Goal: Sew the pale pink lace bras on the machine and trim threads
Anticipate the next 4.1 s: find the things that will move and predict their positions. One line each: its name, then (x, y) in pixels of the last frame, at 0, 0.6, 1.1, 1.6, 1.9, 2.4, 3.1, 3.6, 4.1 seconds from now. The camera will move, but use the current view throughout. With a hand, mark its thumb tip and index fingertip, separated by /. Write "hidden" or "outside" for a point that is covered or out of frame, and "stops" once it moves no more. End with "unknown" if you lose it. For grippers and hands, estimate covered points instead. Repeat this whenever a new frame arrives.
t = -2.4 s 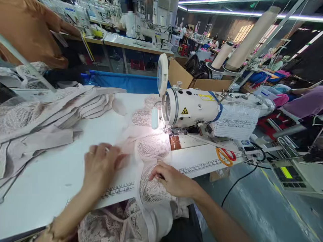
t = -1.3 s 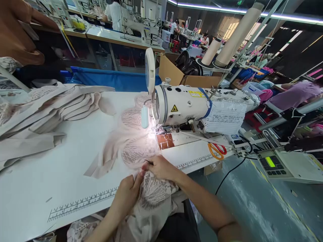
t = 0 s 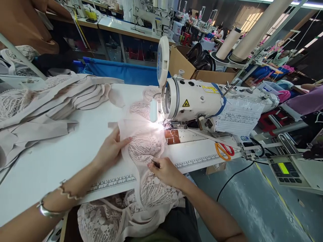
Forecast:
pale pink lace bra: (148, 162) (171, 158) (166, 155) (166, 155) (165, 155) (165, 155) (166, 155) (165, 152) (162, 154)
small black thread snips: (156, 164) (179, 144) (171, 134) (171, 138) (168, 139) (167, 141) (169, 138) (167, 137) (174, 154)
left hand: (136, 135)/(131, 128) (169, 160)/(174, 147) (164, 144)/(170, 143) (166, 148)/(165, 137) (166, 148)/(165, 138) (166, 147)/(165, 133) (163, 146)/(165, 138) (158, 137)/(161, 140) (163, 149)/(163, 144)
right hand: (148, 166)/(158, 173) (181, 144)/(182, 150) (171, 133)/(169, 134) (171, 136)/(169, 137) (168, 134)/(166, 133) (169, 136)/(164, 132) (172, 137)/(167, 133) (168, 133)/(163, 133) (170, 148)/(174, 154)

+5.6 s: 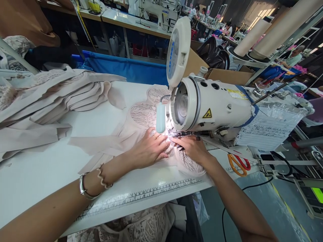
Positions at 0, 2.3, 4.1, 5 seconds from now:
pale pink lace bra: (169, 153) (171, 146) stops
pale pink lace bra: (146, 111) (116, 91) (137, 229) outside
small black thread snips: (180, 148) (164, 181) (168, 199) (207, 215)
left hand: (169, 154)/(169, 145) (72, 57)/(102, 67) outside (134, 226)/(132, 229)
right hand: (184, 143)/(171, 140) (155, 178)/(152, 186) (156, 204)/(158, 209) (194, 227)/(203, 220)

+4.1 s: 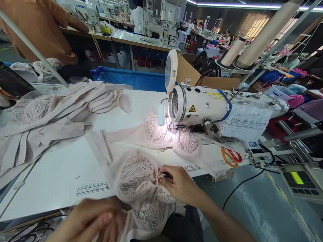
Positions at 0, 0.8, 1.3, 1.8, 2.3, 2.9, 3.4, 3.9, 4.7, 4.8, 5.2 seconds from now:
pale pink lace bra: (144, 192) (157, 224) (160, 235) outside (174, 220) (164, 217) (168, 214) (180, 222) (187, 219) (188, 219) (188, 217)
small black thread snips: (167, 176) (195, 182) (194, 181) (194, 195) (194, 210) (216, 201) (212, 190) (210, 201) (216, 197) (217, 197) (214, 197)
left hand: (121, 208)/(130, 224) (142, 182)/(141, 191) (142, 187)/(139, 198) (169, 198)/(172, 195) (173, 199)/(175, 198) (151, 191)/(153, 191) (151, 187)/(152, 188) (182, 215)/(183, 196) (189, 199)/(182, 209) (189, 199)/(181, 209) (196, 196)/(190, 204)
right hand: (158, 179)/(159, 183) (184, 185)/(193, 190) (189, 188)/(190, 190) unknown

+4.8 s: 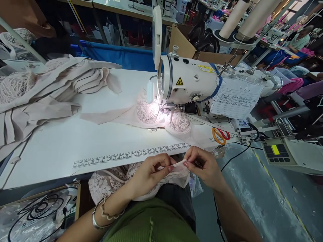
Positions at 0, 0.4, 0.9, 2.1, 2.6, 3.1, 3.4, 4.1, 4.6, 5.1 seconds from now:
pale pink lace bra: (169, 178) (171, 177) (168, 178) (162, 174) (183, 187) (131, 186) (144, 181) (141, 168) stops
small black thread snips: (198, 163) (196, 163) (185, 161) (187, 164) (250, 196) (169, 166) (166, 169) (169, 143) (172, 123) (173, 120)
left hand: (174, 165)/(167, 173) (181, 164)/(176, 171) (182, 162)/(182, 168) (173, 149)/(173, 156) (168, 188)/(188, 157) (107, 189)/(106, 192) (130, 179)/(135, 180) (155, 124)/(160, 124) (151, 120)/(159, 118) (151, 113)/(158, 115)
right hand: (184, 161)/(192, 165) (182, 160)/(186, 161) (181, 160)/(180, 160) (185, 162)/(181, 164) (229, 200)/(216, 201) (163, 165)/(166, 173) (169, 169)/(167, 168) (171, 111)/(171, 109) (177, 120)/(165, 117) (173, 120)/(169, 118)

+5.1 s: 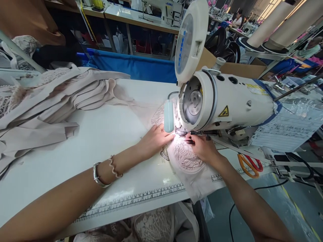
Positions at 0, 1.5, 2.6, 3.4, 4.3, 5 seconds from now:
pale pink lace bra: (174, 141) (174, 143) (169, 145) (165, 140) (162, 138) (161, 137)
small black thread snips: (190, 142) (189, 138) (185, 147) (189, 152) stops
left hand: (164, 135)/(172, 137) (165, 147)/(175, 138) (161, 133)/(172, 133) (175, 144)/(176, 146) (169, 139)/(174, 143) (170, 139)/(169, 147)
right hand: (189, 142)/(185, 139) (183, 140)/(195, 143) (191, 146)/(178, 138) (192, 143)/(179, 144) (189, 143)/(176, 142) (187, 143)/(177, 145)

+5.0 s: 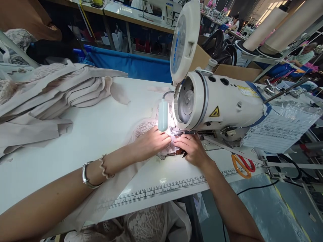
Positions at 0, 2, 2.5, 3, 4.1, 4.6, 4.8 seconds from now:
pale pink lace bra: (156, 136) (139, 117) (147, 113) stops
pale pink lace bra: (11, 93) (11, 93) outside (137, 182) (153, 180) (151, 181) (148, 177)
small black thread snips: (184, 154) (184, 156) (183, 164) hidden (166, 181) (161, 180) (154, 182)
left hand: (164, 139)/(164, 146) (137, 121)/(130, 105) outside (89, 162)/(106, 150) unknown
right hand: (182, 143)/(172, 145) (188, 152)/(179, 154) (185, 158)/(177, 158) (151, 231)/outside (151, 188)/(169, 189) (149, 184)/(162, 193) (154, 177)/(150, 180)

